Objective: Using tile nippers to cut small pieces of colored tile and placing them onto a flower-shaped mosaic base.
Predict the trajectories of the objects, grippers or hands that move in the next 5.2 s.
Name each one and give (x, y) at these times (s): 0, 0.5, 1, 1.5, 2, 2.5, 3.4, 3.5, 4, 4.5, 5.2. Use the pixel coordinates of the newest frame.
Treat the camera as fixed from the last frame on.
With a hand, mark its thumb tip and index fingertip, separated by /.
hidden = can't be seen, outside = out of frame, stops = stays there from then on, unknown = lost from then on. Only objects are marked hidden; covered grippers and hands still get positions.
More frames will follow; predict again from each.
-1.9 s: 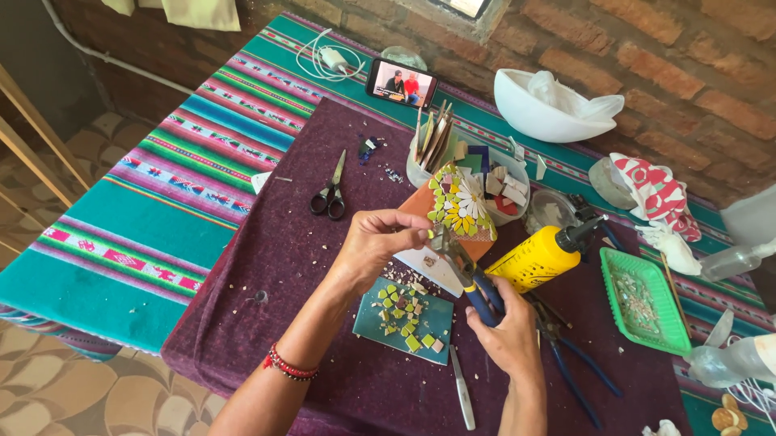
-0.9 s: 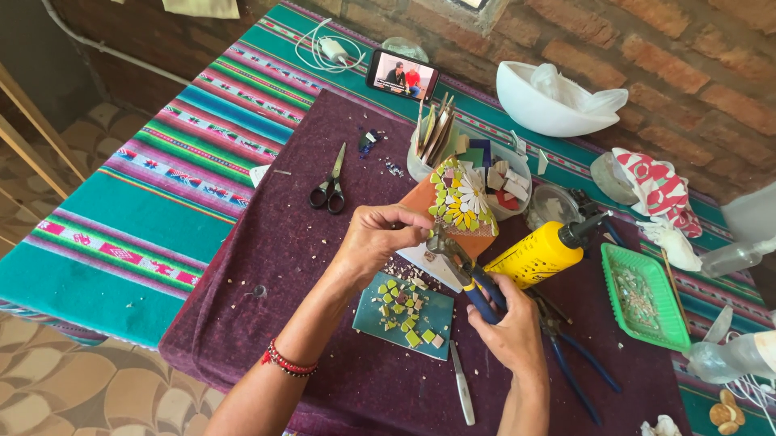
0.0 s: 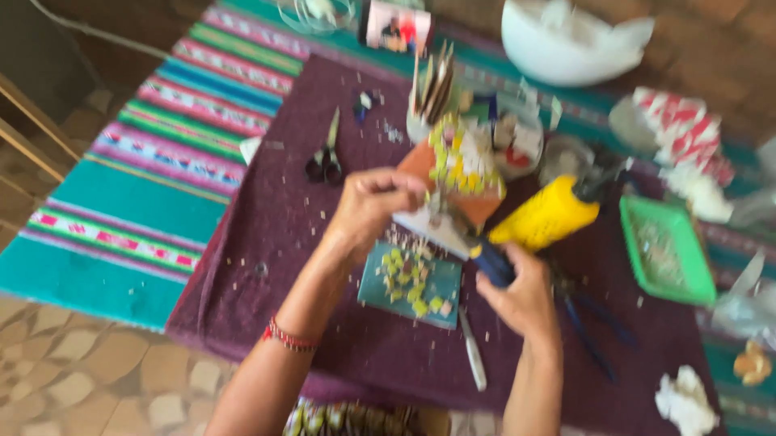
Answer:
blue-handled tile nippers: (470, 240) (483, 232) (485, 240) (495, 238) (482, 242) (488, 245) (465, 235) (464, 235) (463, 236) (464, 238) (472, 232)
left hand: (419, 198)/(423, 185) (411, 270)/(419, 261) (409, 270)/(418, 263) (417, 297)/(430, 296) (417, 299)/(427, 289) (456, 239)/(454, 233) (418, 191)/(421, 183) (418, 191)/(420, 184) (421, 194)/(420, 187) (419, 196)/(420, 188) (424, 200)/(427, 173)
right hand: (478, 276)/(486, 259) (476, 276)/(476, 256) (472, 284)/(474, 273) (478, 281)/(481, 269) (474, 283)/(476, 270) (476, 280)/(476, 265) (476, 274)/(480, 244) (474, 275)/(479, 246) (473, 273)/(477, 257) (475, 274)/(481, 268) (479, 273)/(485, 264)

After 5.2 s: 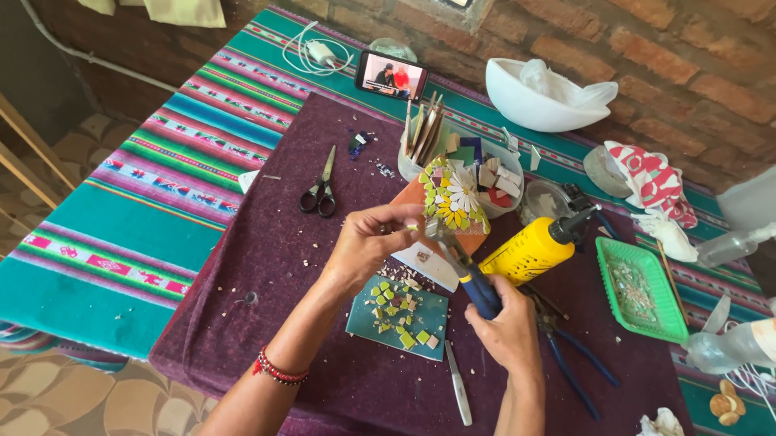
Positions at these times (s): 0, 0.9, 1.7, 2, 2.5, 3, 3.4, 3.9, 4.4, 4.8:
left hand: (419, 235)/(423, 210) (415, 231)/(418, 224) (414, 234)/(418, 226) (415, 236)/(417, 228) (417, 233)/(425, 229) (414, 236)/(420, 230) (415, 230)/(414, 222) (418, 234)/(414, 225) (417, 235)/(416, 226) (416, 232)/(422, 228)

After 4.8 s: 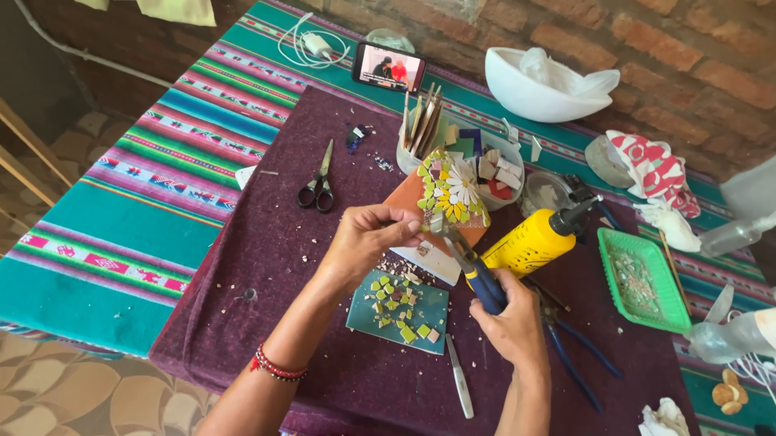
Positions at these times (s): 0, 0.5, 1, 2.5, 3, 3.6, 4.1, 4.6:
right hand: (474, 301)/(477, 290) (472, 307)/(474, 285) (471, 307)/(473, 287) (463, 303)/(469, 286) (464, 300)/(475, 296) (460, 305)/(469, 277) stops

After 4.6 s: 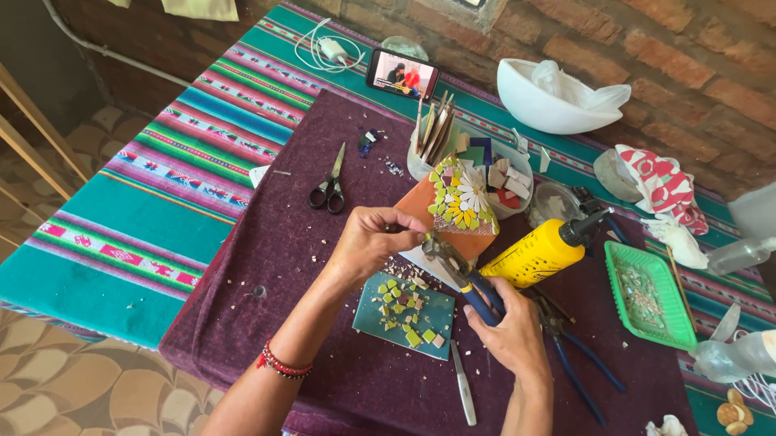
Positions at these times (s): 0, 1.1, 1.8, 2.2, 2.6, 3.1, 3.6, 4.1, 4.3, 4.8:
blue-handled tile nippers: (463, 276) (463, 275) (465, 281) (481, 266) (475, 269) (466, 276) stops
left hand: (423, 236)/(427, 227) (423, 235)/(428, 227) (423, 241)/(429, 233) (419, 230)/(425, 218) (416, 220)/(424, 218) (423, 235)/(427, 226) stops
right hand: (468, 310)/(475, 288) (463, 306)/(476, 282) (470, 309)/(478, 302) (475, 301)/(485, 303) (473, 305)/(479, 294) (472, 310)/(480, 278) (474, 311)/(478, 280) (475, 315)/(480, 283) (477, 316)/(480, 283) (476, 314)/(475, 297)

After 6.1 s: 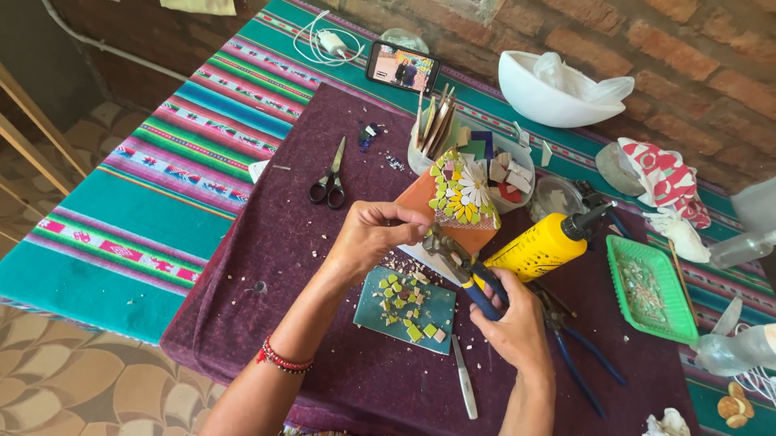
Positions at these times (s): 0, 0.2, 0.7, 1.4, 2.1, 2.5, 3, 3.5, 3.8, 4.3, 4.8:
right hand: (475, 309)/(480, 277) (474, 308)/(479, 277) (470, 297)/(478, 292) (463, 297)/(478, 283) (461, 299)/(475, 280) (461, 297)/(474, 286) (468, 302)/(480, 292) (476, 303)/(482, 294) (477, 306)/(481, 284) stops

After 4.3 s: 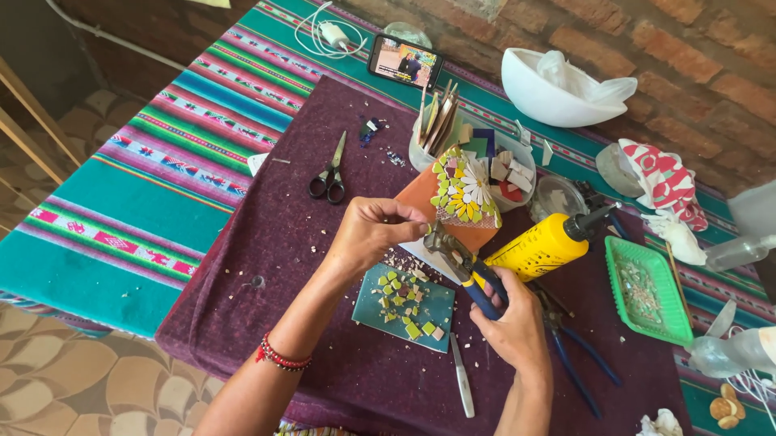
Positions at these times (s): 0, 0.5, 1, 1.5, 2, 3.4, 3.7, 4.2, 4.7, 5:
blue-handled tile nippers: (466, 270) (467, 272) (476, 253) (469, 248) (452, 238) (504, 243) (481, 255) (473, 265) stops
small lime-green tile piece: (429, 228) (428, 231) (425, 215) hidden hidden (445, 217) (452, 224) (451, 228) stops
left hand: (428, 228)/(426, 219) (426, 229)/(427, 226) (423, 220)/(425, 210) (445, 244)/(445, 231) (435, 222)/(431, 217) (442, 222)/(441, 211) (447, 227)/(451, 217) (446, 233)/(448, 220) stops
right hand: (475, 309)/(482, 279) (471, 306)/(478, 278) (478, 291)/(480, 295) (448, 284)/(490, 267) (443, 271)/(484, 258) (480, 258)/(478, 254) (465, 275)/(463, 270) (466, 286)/(462, 277) (464, 286)/(463, 266) (463, 286)/(464, 269)

